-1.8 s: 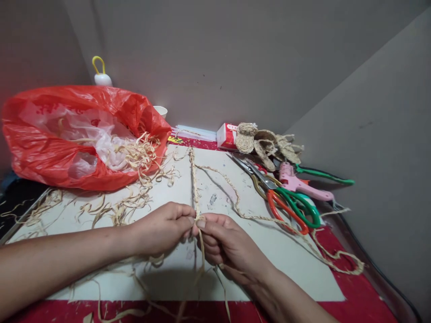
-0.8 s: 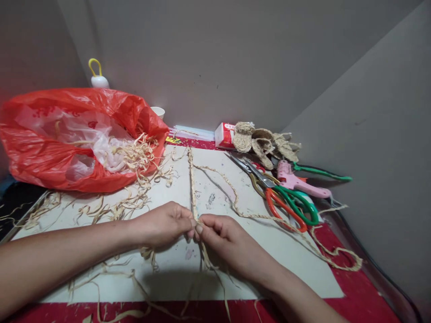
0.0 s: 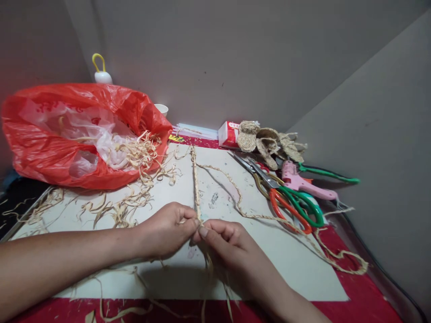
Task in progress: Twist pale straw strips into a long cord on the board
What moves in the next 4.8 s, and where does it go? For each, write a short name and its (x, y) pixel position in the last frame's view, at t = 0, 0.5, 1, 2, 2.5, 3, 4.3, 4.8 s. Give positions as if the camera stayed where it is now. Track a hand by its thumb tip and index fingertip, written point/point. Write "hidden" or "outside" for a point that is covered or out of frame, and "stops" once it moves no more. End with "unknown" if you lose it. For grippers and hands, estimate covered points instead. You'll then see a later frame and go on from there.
left hand: (197, 227)/(196, 242) (202, 227)/(199, 245) (203, 224)/(198, 240) (190, 229)/(186, 240) (200, 233)/(198, 251) (202, 240)/(203, 246) (178, 181)/(178, 190) (201, 224)/(199, 241)
right hand: (199, 226)/(197, 247) (198, 243)/(197, 251) (215, 251)/(231, 283) (195, 223)/(208, 248) (195, 221)/(210, 249) (192, 225)/(203, 251) (200, 225)/(201, 237) (198, 226)/(201, 242)

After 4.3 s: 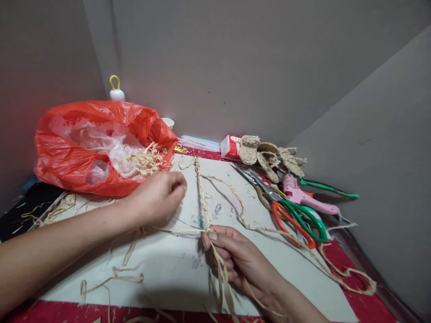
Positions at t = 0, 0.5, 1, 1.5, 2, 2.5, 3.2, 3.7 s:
left hand: (186, 191)/(185, 199) (207, 233)/(205, 250) (207, 237)/(204, 252) (207, 237)/(196, 245) (213, 233)/(207, 246) (215, 232)/(203, 243) stops
right hand: (206, 233)/(206, 246) (204, 234)/(207, 251) (202, 238)/(204, 257) (211, 241)/(222, 263) (209, 260)/(202, 263) unknown

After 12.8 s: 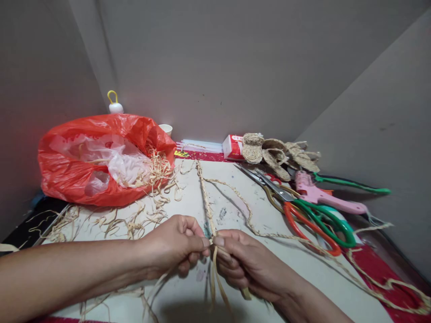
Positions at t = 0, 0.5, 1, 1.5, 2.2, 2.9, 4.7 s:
left hand: (217, 243)/(205, 240) (207, 247)/(204, 244) (200, 246)/(202, 244) (209, 259)/(204, 253) (197, 239)/(199, 235) (201, 250)/(205, 265) (219, 247)/(212, 263)
right hand: (213, 238)/(225, 258) (208, 240)/(226, 261) (202, 242)/(212, 264) (203, 249)/(212, 276) (200, 245)/(207, 263) (202, 248)/(206, 266) unknown

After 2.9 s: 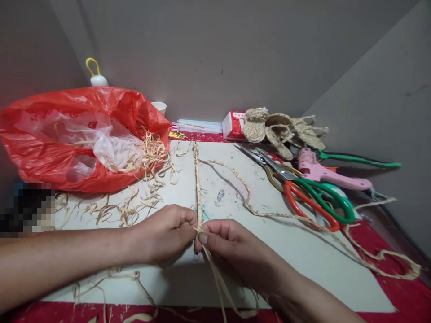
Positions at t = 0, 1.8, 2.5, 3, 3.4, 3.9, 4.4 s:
pale twisted straw cord: (199, 197) (202, 197) (197, 197) (195, 203) (190, 205) (199, 195) (199, 197)
left hand: (196, 234)/(200, 248) (215, 231)/(208, 246) (213, 240)/(206, 248) (210, 242)/(205, 249) (210, 251)/(207, 264) (203, 238)/(197, 249) (205, 243)/(204, 261)

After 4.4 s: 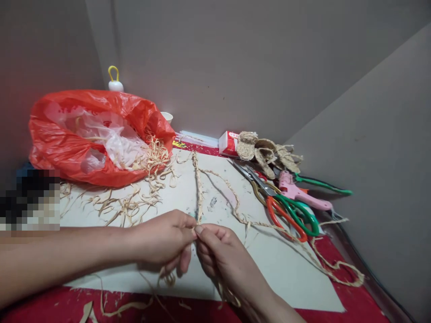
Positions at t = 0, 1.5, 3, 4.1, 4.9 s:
left hand: (201, 237)/(200, 252) (205, 231)/(194, 241) (210, 230)/(200, 244) (201, 243)/(200, 260) (198, 224)/(196, 235)
right hand: (195, 223)/(201, 245) (198, 234)/(201, 252) (244, 222)/(227, 226) unknown

